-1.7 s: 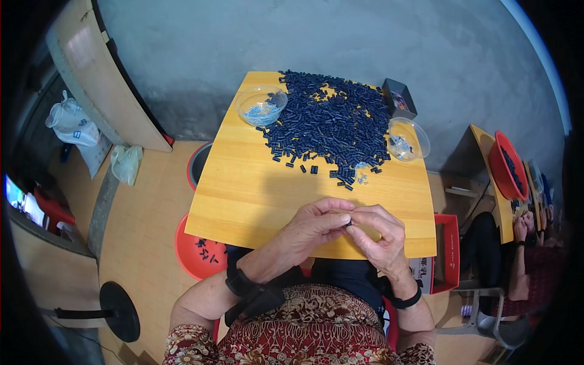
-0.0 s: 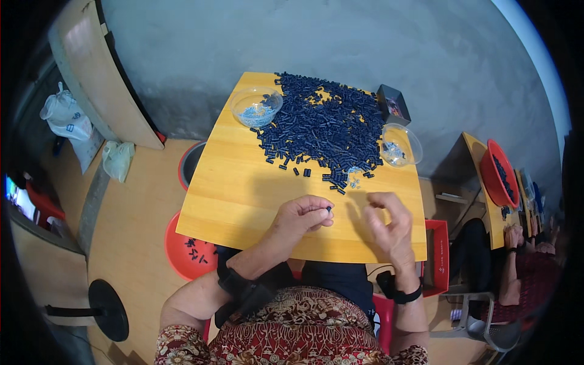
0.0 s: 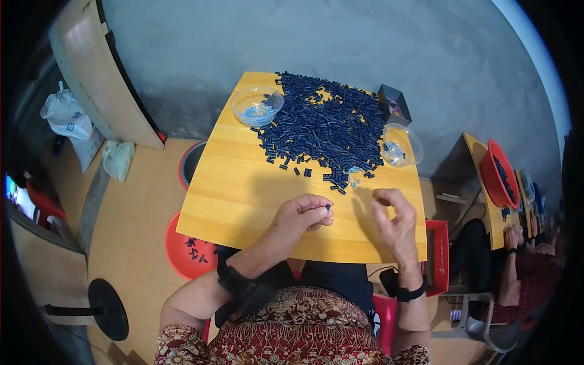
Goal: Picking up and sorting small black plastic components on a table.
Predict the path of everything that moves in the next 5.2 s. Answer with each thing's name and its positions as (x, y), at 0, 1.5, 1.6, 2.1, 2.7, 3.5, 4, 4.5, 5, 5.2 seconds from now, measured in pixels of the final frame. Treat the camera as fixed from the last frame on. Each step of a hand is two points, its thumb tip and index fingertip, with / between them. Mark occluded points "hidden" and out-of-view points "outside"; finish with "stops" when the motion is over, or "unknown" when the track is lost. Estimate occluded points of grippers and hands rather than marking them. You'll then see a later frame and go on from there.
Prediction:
small black plastic component: (328, 207) (348, 227) (348, 227) (347, 229) (342, 227) (344, 223) (345, 222) (346, 227) stops
left hand: (325, 211)/(329, 207) (343, 228)/(348, 225) (343, 228)/(348, 225) (343, 230)/(347, 225) (338, 226)/(342, 223) (336, 223)/(342, 220) (338, 222)/(343, 218) (340, 226)/(345, 228) stops
right hand: (373, 208)/(376, 196) (362, 231)/(364, 227) (360, 233)/(363, 228) (357, 234)/(358, 231) (351, 231)/(353, 227) (345, 233)/(350, 222) (345, 230)/(351, 220) (346, 232)/(352, 225) (345, 233)/(353, 225) (346, 234)/(352, 230)

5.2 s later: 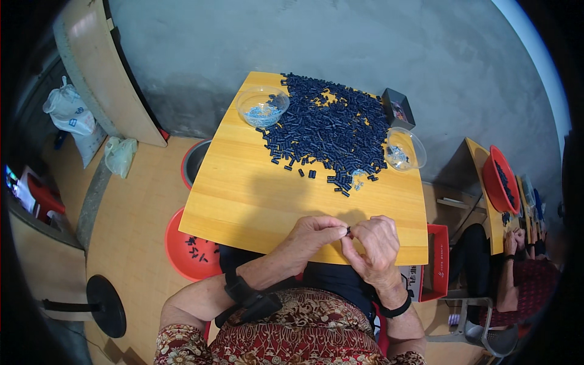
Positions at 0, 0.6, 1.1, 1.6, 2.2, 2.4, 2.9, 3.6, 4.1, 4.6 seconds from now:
small black plastic component: (349, 231) (323, 202) (303, 180) (302, 178) (326, 189) (331, 195) (339, 205) (348, 219) (351, 221) (350, 224)
small black plastic cover piece: hidden hidden hidden hidden (331, 193) (334, 197) (343, 207) (359, 215) (357, 218) (354, 220)
left hand: (344, 230)/(349, 230) (341, 224)/(341, 223) (303, 183)/(306, 183) (301, 180)/(304, 180) (322, 192)/(327, 190) (327, 198)/(330, 195) (336, 209)/(339, 202) (343, 224)/(347, 217) (347, 228)/(349, 221) (347, 228)/(348, 222)
right hand: (350, 236)/(356, 232) (344, 227)/(350, 225) (326, 164)/(324, 155) (316, 162)/(314, 158) (336, 196)/(335, 191) (337, 203)/(337, 199) (345, 211)/(348, 207) (364, 217)/(366, 213) (360, 221)/(364, 216) (358, 224)/(362, 220)

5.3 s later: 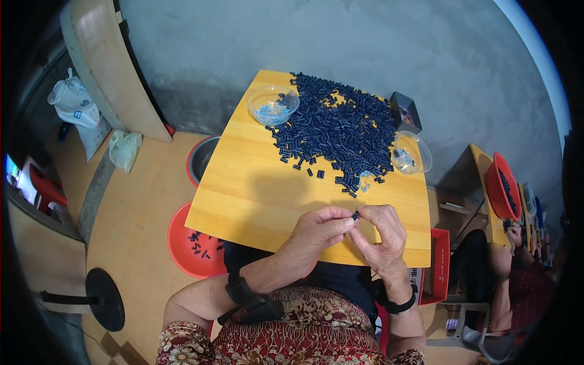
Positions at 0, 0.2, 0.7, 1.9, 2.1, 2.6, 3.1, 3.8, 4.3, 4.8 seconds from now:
left hand: (348, 221)/(353, 218) (348, 217)/(355, 221) (353, 226)/(358, 226) (349, 222)/(353, 222) (348, 220)/(353, 223) (348, 227)/(355, 231) (350, 228)/(355, 234) (211, 142)/(219, 138) (190, 209)/(195, 207) (168, 181)/(173, 174)
right hand: (352, 228)/(361, 212) (353, 229)/(363, 215) (357, 229)/(365, 219) (351, 230)/(360, 214) (352, 228)/(361, 215) (350, 230)/(358, 220) (349, 232)/(355, 227) (376, 217)/(377, 211) (391, 205)/(391, 200) (388, 183)/(387, 179)

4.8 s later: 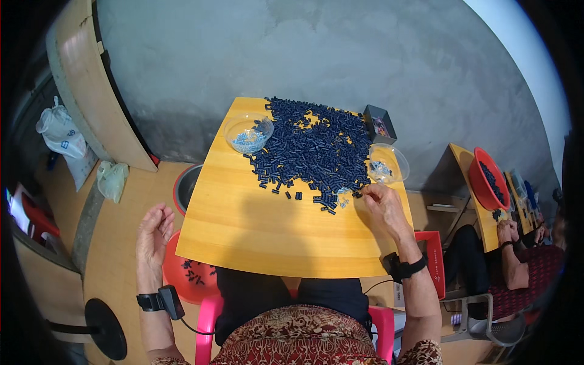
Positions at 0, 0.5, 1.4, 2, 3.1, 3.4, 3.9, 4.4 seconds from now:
small black plastic component: (358, 194) (358, 194) (338, 235) (335, 242) (333, 242) (333, 242) (326, 241) (322, 237)
left hand: (157, 212)/(161, 205) (277, 219)/(285, 216) (332, 239)/(334, 234) (329, 245)/(331, 241) (328, 245)/(333, 242) (329, 247)/(334, 243) (323, 244)/(325, 244) (322, 241)/(325, 240)
right hand: (367, 196)/(366, 193) (362, 196)/(364, 194) (343, 239)/(346, 231) (340, 246)/(343, 238) (336, 249)/(339, 237) (335, 249)/(338, 241) (334, 250)/(336, 241) (352, 203)/(348, 199)

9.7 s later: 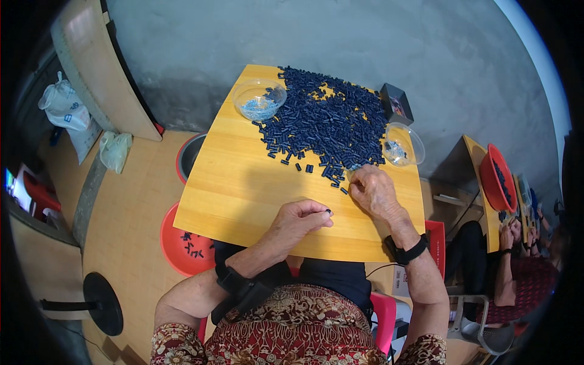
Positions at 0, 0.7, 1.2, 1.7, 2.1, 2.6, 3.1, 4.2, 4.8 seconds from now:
small black plastic component: (328, 211) (341, 224) (342, 228) (343, 232) (344, 224) (342, 222) hidden hidden hidden
left hand: (327, 215)/(329, 216) (336, 229)/(336, 222) (337, 237)/(335, 232) (338, 237)/(339, 230) (339, 230)/(342, 227) (337, 225)/(342, 223) (336, 227)/(340, 227) (320, 202)/(325, 204) (263, 161)/(267, 161)
right hand: (356, 183)/(357, 182) (351, 227)/(351, 224) (349, 238)/(352, 234) (347, 235)/(351, 231) (353, 230)/(355, 227) (346, 234)/(351, 224) (340, 232)/(348, 226) (328, 210)/(331, 201) (320, 143)/(315, 140)

